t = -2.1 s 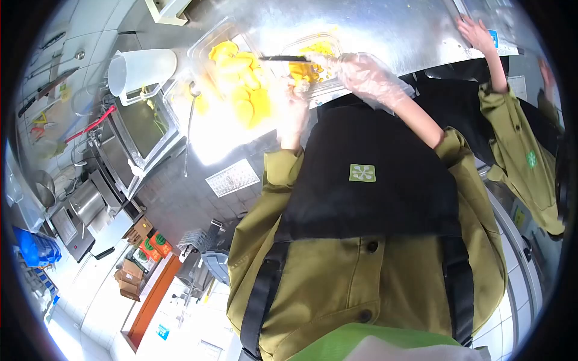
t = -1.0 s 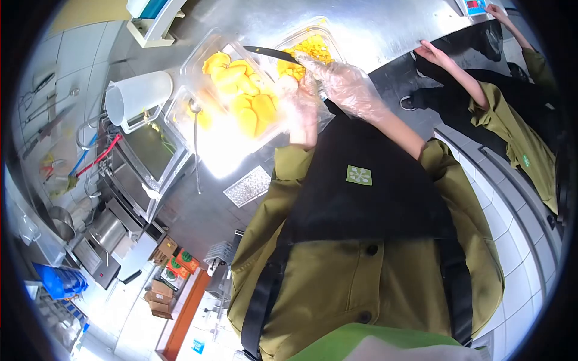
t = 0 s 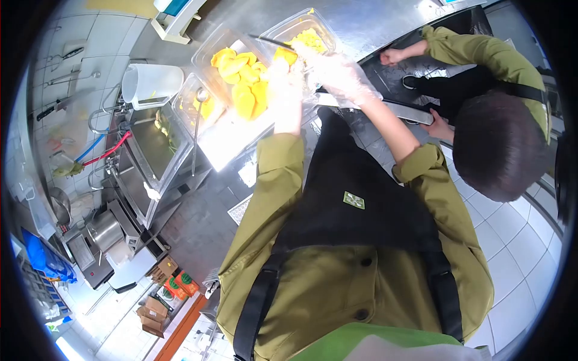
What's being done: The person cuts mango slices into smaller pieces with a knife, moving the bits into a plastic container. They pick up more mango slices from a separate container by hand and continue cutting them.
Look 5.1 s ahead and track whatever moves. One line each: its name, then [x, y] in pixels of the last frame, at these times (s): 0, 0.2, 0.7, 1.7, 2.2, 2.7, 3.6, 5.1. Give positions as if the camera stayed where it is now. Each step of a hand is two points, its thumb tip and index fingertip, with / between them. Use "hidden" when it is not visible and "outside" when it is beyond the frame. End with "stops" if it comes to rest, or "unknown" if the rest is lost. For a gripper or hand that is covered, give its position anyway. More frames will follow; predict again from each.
black-handled kitchen knife: [288, 46] [291, 45] [287, 38] [287, 38] [295, 32] [290, 26] [283, 29] [289, 46]
mango slice: [285, 58] [284, 56] [280, 50] [283, 52] [279, 46] [282, 40] [283, 44] [286, 52]
left hand: [299, 68]/[292, 66] [296, 70]/[290, 65] [282, 66]/[277, 61] [276, 62]/[275, 61] [278, 54]/[277, 53] [291, 49]/[285, 49] [288, 44]/[281, 44] [285, 59]/[282, 60]
right hand: [317, 64]/[301, 48] [312, 67]/[299, 48] [312, 60]/[298, 40] [310, 54]/[303, 44] [315, 55]/[301, 40] [319, 43]/[302, 27] [297, 36]/[296, 36] [322, 51]/[301, 42]

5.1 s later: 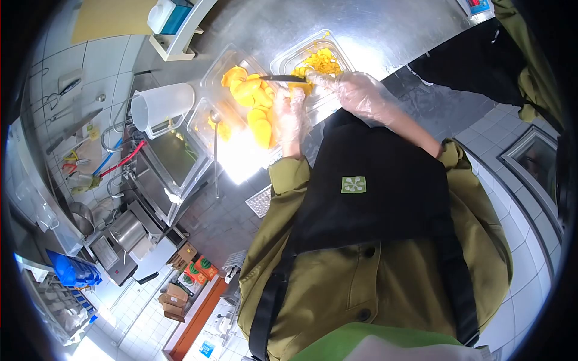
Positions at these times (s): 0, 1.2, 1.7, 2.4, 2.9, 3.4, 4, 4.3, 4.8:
black-handled kitchen knife: [303, 79] [298, 79] [300, 68] [300, 70] [310, 70] [335, 76] [352, 80] [354, 92] [353, 85]
mango slice: [299, 83] [292, 80] [293, 84] [290, 87] [285, 86] hidden hidden hidden hidden
left hand: [298, 92]/[295, 92] [295, 92]/[288, 83] [292, 98]/[287, 98] [287, 98]/[285, 98] [279, 97]/[277, 98] [273, 74]/[271, 67] [312, 73]/[313, 69] [242, 86]/[241, 82] [240, 86]/[239, 82]
right hand: [338, 85]/[315, 75] [327, 89]/[311, 78] [334, 86]/[312, 72] [337, 88]/[320, 75] [342, 84]/[322, 68] [349, 87]/[348, 70] [369, 89]/[372, 81] [370, 107]/[363, 102] [364, 91]/[359, 102]

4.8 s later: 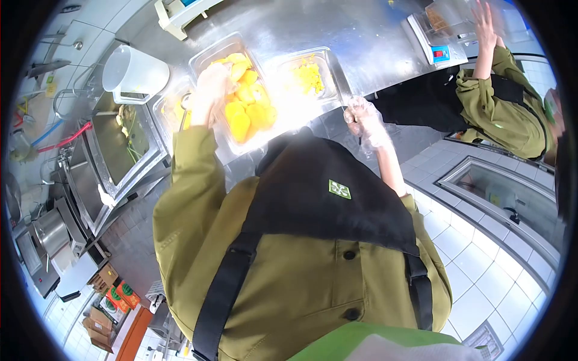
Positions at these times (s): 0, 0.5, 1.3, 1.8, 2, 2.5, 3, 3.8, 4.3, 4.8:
black-handled kitchen knife: [344, 92] [324, 81] [334, 97] [327, 94] [328, 89] [329, 99] [344, 88] [345, 88] [342, 83] [336, 74]
long mango slice: hidden [306, 98] [287, 82] [296, 76] [297, 74] [303, 63] [311, 64] [310, 61] [307, 61] [319, 58]
left hand: [236, 71]/[233, 70] [302, 83]/[311, 82] [291, 75]/[302, 71] [274, 60]/[299, 56] [275, 63]/[294, 59] [289, 47]/[309, 47] [293, 43]/[317, 43] [291, 42]/[316, 41] [279, 42]/[309, 39] [290, 38]/[325, 37]
right hand: [354, 98]/[345, 108] [327, 105]/[329, 106] [346, 109]/[345, 112] [345, 113]/[339, 94] [345, 113]/[338, 91] [351, 126]/[341, 99] [366, 124]/[356, 89] [366, 124]/[357, 93] [363, 115]/[354, 87] [353, 118]/[351, 113]

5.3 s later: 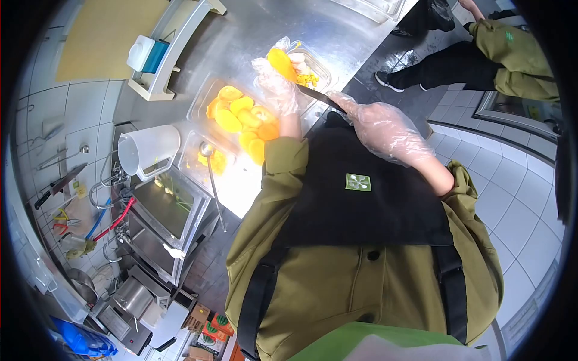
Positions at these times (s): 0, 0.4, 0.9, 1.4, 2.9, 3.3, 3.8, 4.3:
black-handled kitchen knife: [329, 102] [322, 76] [323, 77] [326, 78] [326, 85] [330, 88] [345, 103] [309, 67]
long mango slice: [283, 65] [287, 66] [289, 62] [283, 60] [291, 72] [293, 70] [295, 69] [293, 64]
left hand: [253, 62]/[282, 44] [248, 64]/[282, 45] [250, 63]/[283, 45] [247, 59]/[280, 41] [257, 65]/[284, 45] [265, 61]/[292, 46] [273, 60]/[298, 55] [272, 70]/[285, 61]
right hand: [365, 116]/[340, 95] [362, 100]/[338, 73] [358, 99]/[343, 82] [364, 100]/[339, 71] [359, 102]/[340, 79] [359, 99]/[337, 79] [365, 107]/[346, 95] [334, 83]/[314, 61]

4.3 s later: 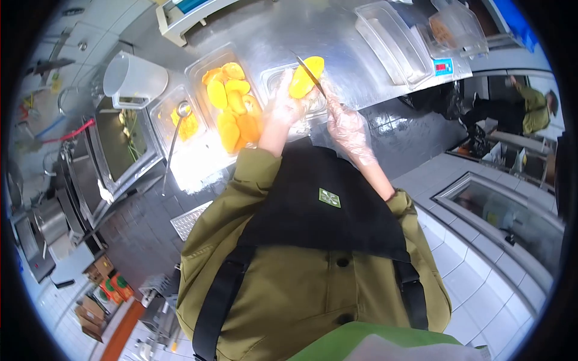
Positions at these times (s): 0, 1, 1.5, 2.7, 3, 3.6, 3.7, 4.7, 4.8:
black-handled kitchen knife: [319, 87] [307, 82] [308, 85] [309, 94] [307, 96] [323, 74] [323, 73] [329, 84] [328, 86]
long mango slice: [306, 77] [302, 73] [304, 77] [314, 76] [315, 74] [313, 71] [314, 71] [324, 75] [324, 77]
left hand: [285, 71]/[300, 70] [298, 83]/[298, 70] [299, 73]/[305, 62] [285, 75]/[303, 70] [284, 76]/[301, 72] [290, 65]/[309, 62] [294, 63]/[310, 60] [308, 64]/[326, 63] [311, 65]/[326, 62]
right hand: [332, 112]/[326, 84] [323, 97]/[312, 78] [321, 99]/[321, 91] [318, 115]/[318, 106] [319, 113]/[309, 86] [330, 100]/[332, 91] [330, 98]/[330, 81] [337, 106]/[334, 87] [336, 104]/[333, 80]

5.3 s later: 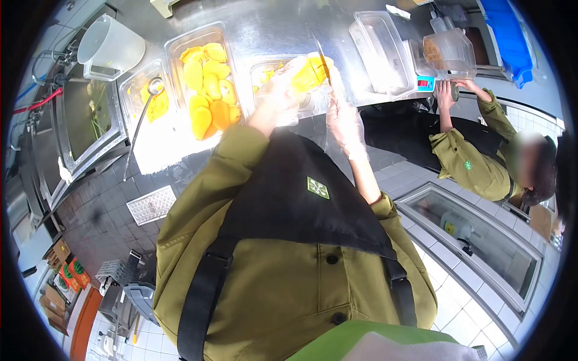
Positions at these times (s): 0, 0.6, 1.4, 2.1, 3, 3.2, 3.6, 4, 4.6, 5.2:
black-handled kitchen knife: [328, 77] [324, 78] [318, 79] [327, 81] [330, 81] [333, 77] [329, 77] [325, 75] [303, 81] [301, 84]
long mango slice: [311, 73] [310, 75] [309, 77] [308, 78] [309, 79] [310, 78] [310, 78] [304, 79] [299, 79] [282, 78]
left hand: [297, 60]/[313, 60] [301, 60]/[316, 62] [301, 63]/[313, 63] [300, 66]/[308, 63] [306, 67]/[311, 65] [303, 64]/[311, 63] [306, 62]/[315, 63] [292, 62]/[307, 60] [290, 91]/[294, 81] [271, 84]/[276, 77]
right hand: [330, 103]/[333, 83] [327, 103]/[328, 82] [324, 103]/[324, 82] [329, 103]/[329, 89] [331, 102]/[334, 90] [336, 101]/[333, 97] [330, 99]/[331, 92] [315, 82]/[314, 84] [309, 81]/[299, 80] [307, 102]/[298, 87]

